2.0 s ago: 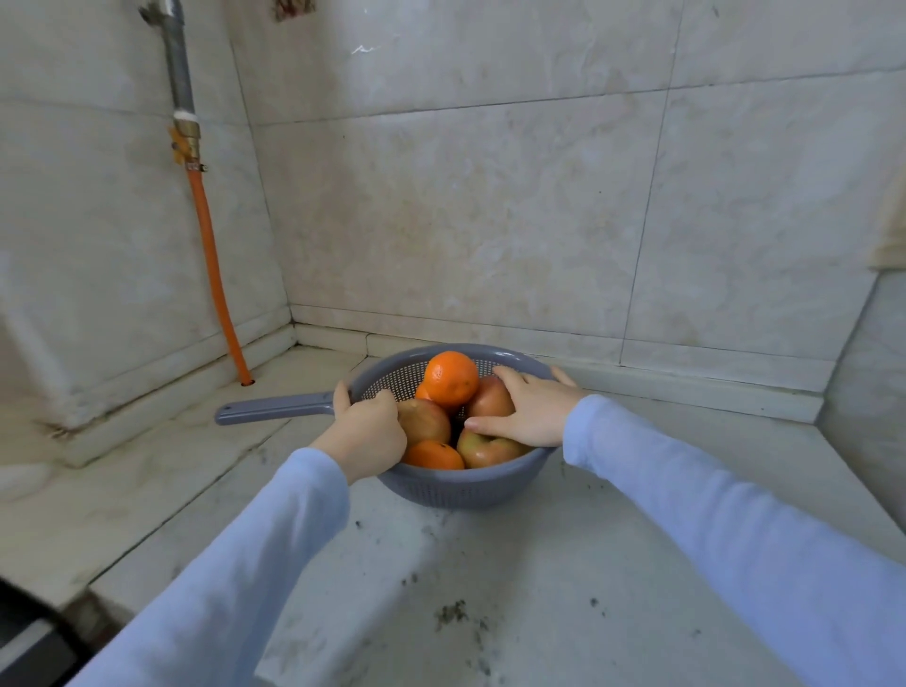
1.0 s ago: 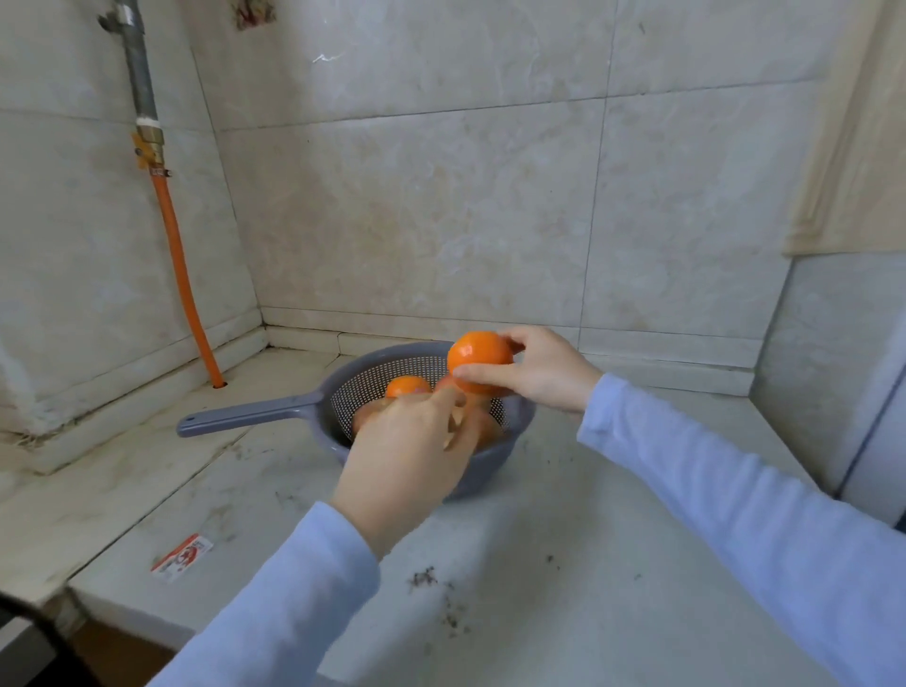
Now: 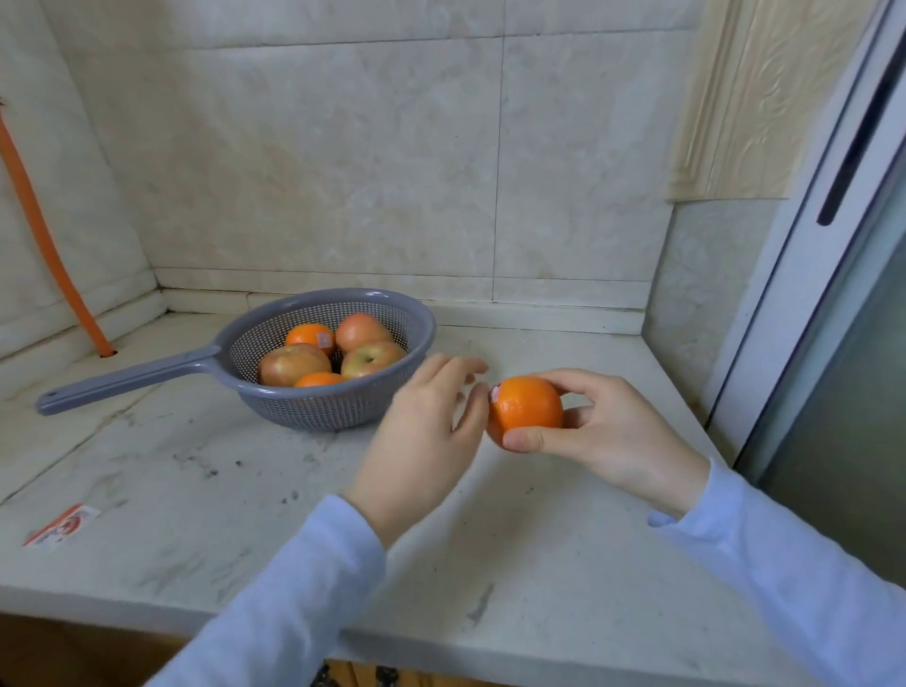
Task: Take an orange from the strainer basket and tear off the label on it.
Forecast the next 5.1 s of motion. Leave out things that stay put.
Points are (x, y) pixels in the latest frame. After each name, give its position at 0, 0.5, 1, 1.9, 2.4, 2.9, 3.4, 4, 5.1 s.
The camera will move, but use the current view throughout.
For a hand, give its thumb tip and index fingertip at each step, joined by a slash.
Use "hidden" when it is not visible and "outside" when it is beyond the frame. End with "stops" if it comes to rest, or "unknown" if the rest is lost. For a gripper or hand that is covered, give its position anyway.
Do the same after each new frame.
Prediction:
small orange: (525, 412) (518, 433) (519, 435) (513, 451) stops
small red and white sticker: (494, 392) (533, 424) (546, 417) (552, 437) (552, 438) (555, 437) (561, 440) (561, 444) (568, 438)
left hand: (475, 378)/(487, 367) (524, 407)/(517, 414) (510, 419)/(514, 420) (533, 446)/(508, 430) (530, 444)/(506, 430) (530, 446)/(510, 432) (528, 445)/(513, 434) (530, 450)/(510, 421) (539, 454)/(514, 415)
right hand: (503, 445)/(507, 385) (512, 462)/(512, 395) (538, 453)/(539, 403) (571, 441)/(558, 433) (567, 442)/(553, 433) (573, 436)/(560, 435) (575, 434)/(559, 436) (573, 430)/(550, 433) (574, 429)/(559, 430)

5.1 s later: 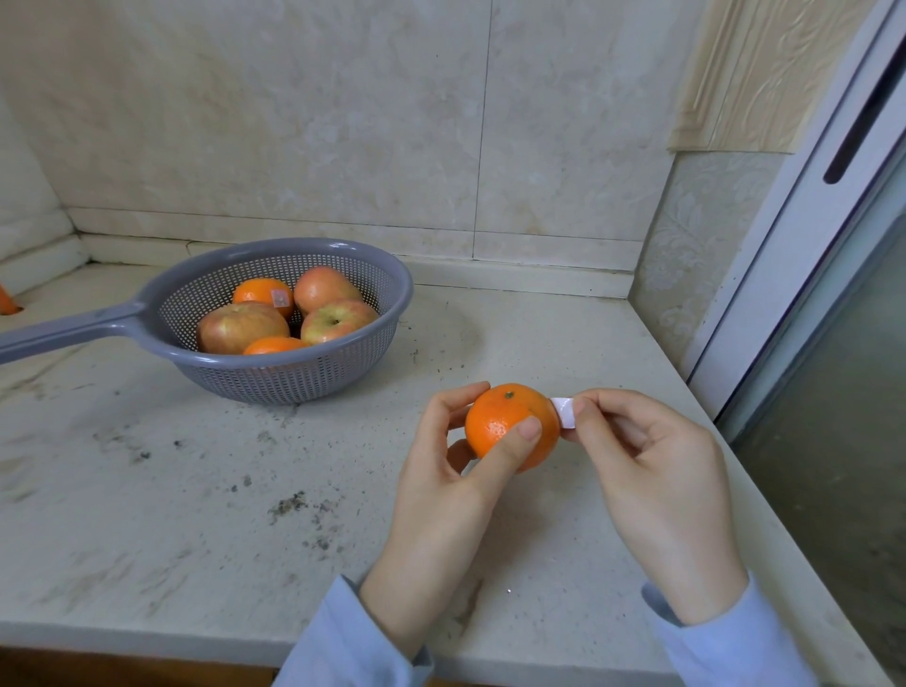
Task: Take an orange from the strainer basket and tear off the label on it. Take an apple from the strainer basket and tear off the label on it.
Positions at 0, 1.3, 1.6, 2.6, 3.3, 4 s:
small orange: (511, 426) (469, 407) (465, 408) (488, 320) (477, 339) hidden
yellow-red apple: (340, 324) (340, 324) (340, 324) (340, 324) (332, 316) (483, 357)
small red and white sticker: (563, 412) (550, 434) stops
left hand: (544, 437)/(507, 388) (458, 388)/(466, 383) (452, 388)/(469, 388) (346, 279)/(332, 283) (382, 317)/(365, 304) (444, 323)/(472, 347)
right hand: (576, 405)/(561, 407) (557, 421)/(554, 437) (544, 399)/(533, 415) (466, 325)/(496, 307) (454, 329)/(470, 287) (491, 395)/(486, 290)

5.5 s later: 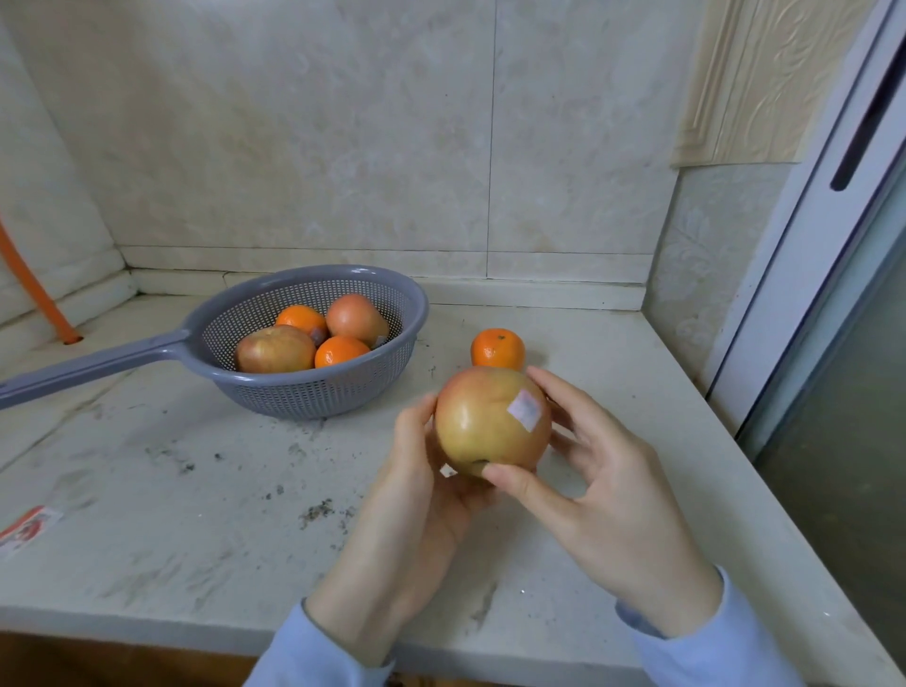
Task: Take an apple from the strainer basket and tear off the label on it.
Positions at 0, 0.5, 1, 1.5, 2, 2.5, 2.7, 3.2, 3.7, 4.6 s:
yellow-red apple: (491, 421) (476, 448) (473, 452) (476, 455) (476, 457) stops
small pale sticker: (525, 409) (501, 439) (512, 459) (516, 464) (517, 466) (519, 469) stops
left hand: (444, 396)/(503, 403) (498, 408)/(479, 407) (507, 427)/(476, 414) (514, 433)/(476, 415) (507, 441)/(477, 415) (516, 436)/(478, 414) (519, 435)/(480, 414) (521, 456)/(487, 412) (515, 455)/(484, 415) (513, 451)/(484, 418)
right hand: (487, 478)/(517, 369) (531, 439)/(510, 410) (531, 454)/(523, 439) (535, 460)/(526, 448) (536, 460)/(526, 453) (529, 452)/(523, 437) (536, 458)/(528, 448) (546, 448)/(531, 462) (542, 450)/(530, 455) (538, 445)/(527, 456)

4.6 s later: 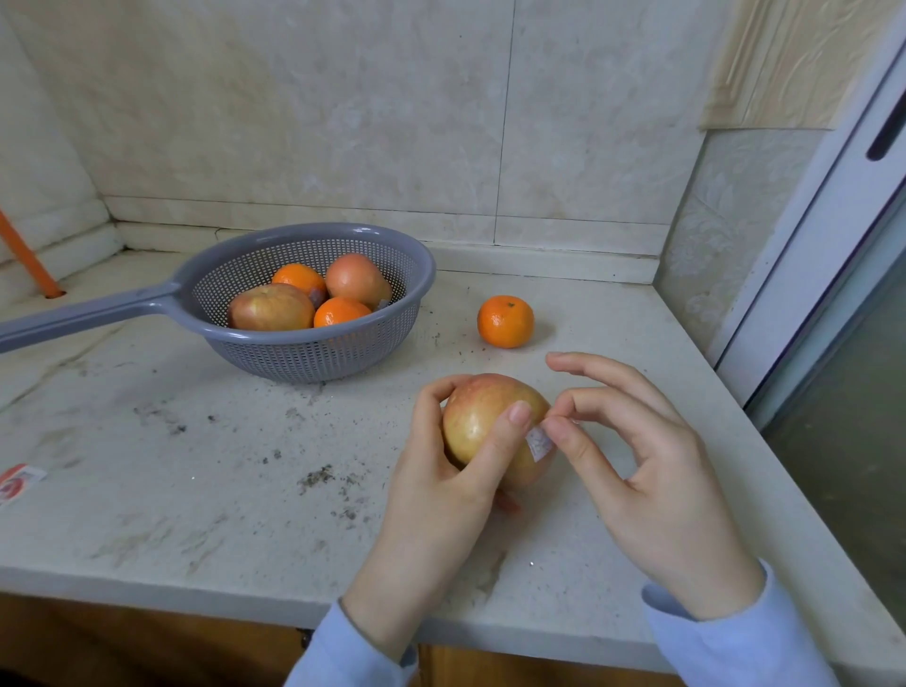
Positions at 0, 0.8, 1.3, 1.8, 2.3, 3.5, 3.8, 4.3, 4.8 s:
small pale sticker: (539, 442) (537, 439) (532, 431) (535, 439) (536, 439) (521, 417) (522, 422) (533, 435) (547, 427)
left hand: (531, 419)/(496, 384) (528, 416)/(494, 384) (522, 408)/(490, 382) (528, 404)/(498, 384) (530, 412)/(496, 384) (510, 397)/(480, 391) (512, 403)/(483, 392) (524, 411)/(493, 393) (541, 419)/(479, 381)
right hand: (557, 414)/(544, 425) (562, 414)/(547, 422) (544, 419)/(546, 384) (543, 434)/(540, 424) (559, 417)/(540, 422) (532, 428)/(534, 385) (544, 424)/(534, 416) (557, 420)/(539, 429) (572, 413)/(556, 415)

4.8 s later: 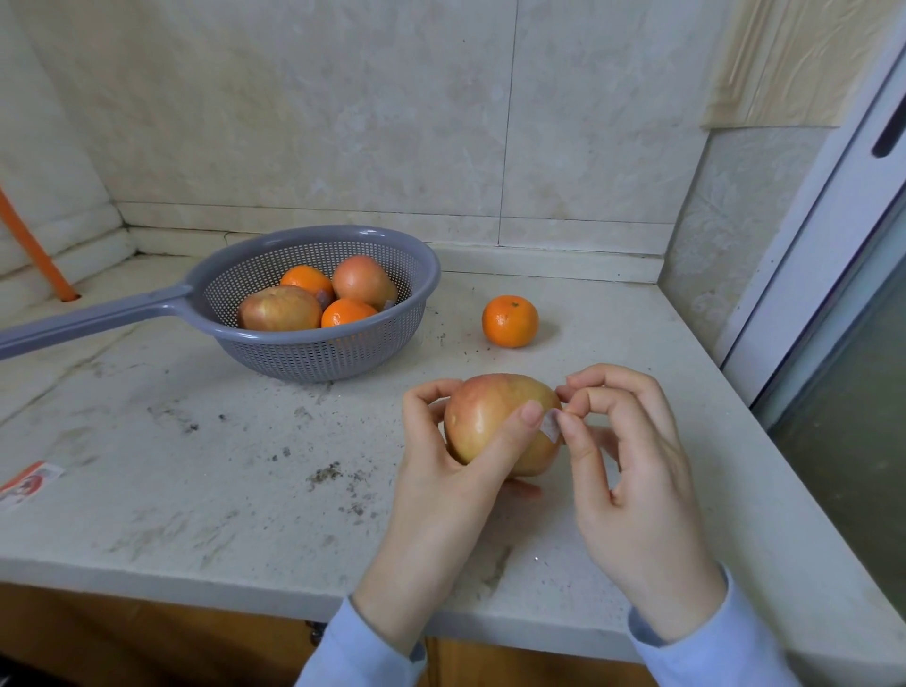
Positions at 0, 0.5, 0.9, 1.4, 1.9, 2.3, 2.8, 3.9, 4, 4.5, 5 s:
small pale sticker: (551, 424) (549, 413) (533, 402) (541, 409) (546, 412) (546, 413) (546, 412) (538, 401) (542, 402) (546, 411) (550, 415)
left hand: (545, 415)/(483, 379) (552, 435)/(502, 374) (525, 406)/(496, 384) (534, 412)/(501, 383) (559, 407)/(502, 379) (545, 421)/(504, 375) (549, 417)/(495, 376) (538, 400)/(488, 381) (543, 404)/(492, 379) (536, 420)/(490, 378) (537, 418)/(495, 385)
right hand: (575, 410)/(559, 412) (574, 408)/(562, 406) (559, 411)/(538, 394) (559, 406)/(543, 402) (568, 410)/(550, 413) (566, 416)/(553, 420) (564, 418)/(546, 420) (547, 408)/(527, 406) (549, 409)/(529, 410) (552, 417)/(531, 415) (554, 420)/(530, 418)

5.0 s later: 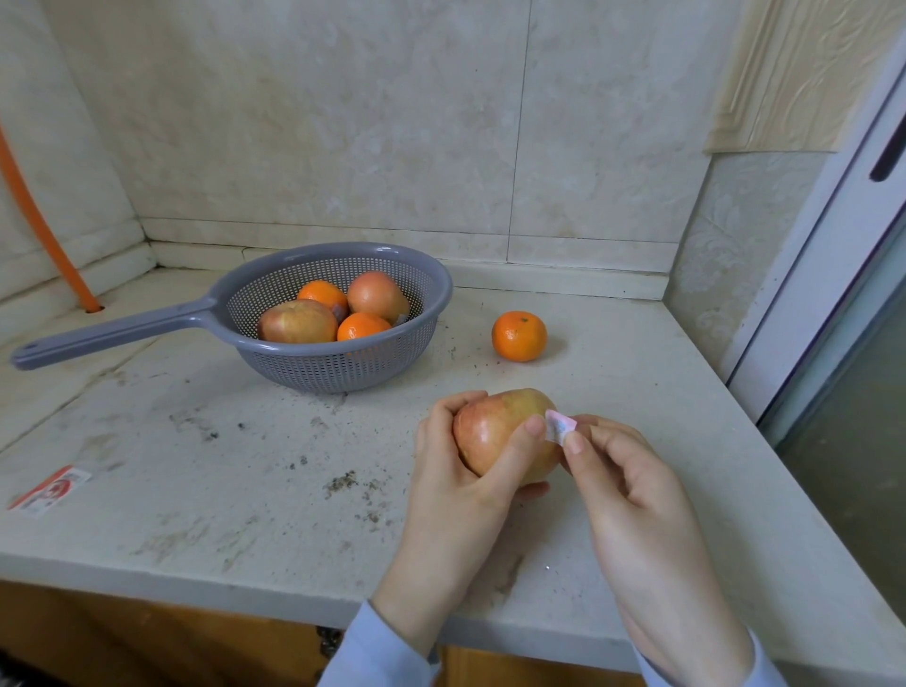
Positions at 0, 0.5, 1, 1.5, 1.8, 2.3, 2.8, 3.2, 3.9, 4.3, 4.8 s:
yellow-red apple: (507, 435) (507, 435) (507, 437) (507, 438) (507, 437) (494, 432) (487, 430) (487, 429) (489, 431) (490, 432) (514, 424)
small pale sticker: (561, 426) (556, 422) (558, 418) (561, 422) (565, 426) (584, 420) (594, 442) (591, 438) (598, 444) (587, 444) hidden
left hand: (549, 429)/(508, 397) (546, 426)/(510, 402) (556, 424)/(509, 401) (550, 429)/(511, 398) (556, 416)/(510, 398) (516, 406)/(496, 396) (508, 397)/(484, 392) (507, 398)/(484, 391) (506, 400)/(485, 395) (509, 401)/(487, 393) (588, 440)/(491, 364)
right hand: (565, 432)/(542, 429) (568, 435)/(559, 431) (555, 426)/(549, 421) (560, 424)/(543, 427) (563, 430)/(547, 430) (575, 415)/(560, 422) (590, 430)/(593, 447) (583, 424)/(595, 424) (585, 425)/(599, 424) (582, 425)/(622, 395) (514, 370)/(525, 366)

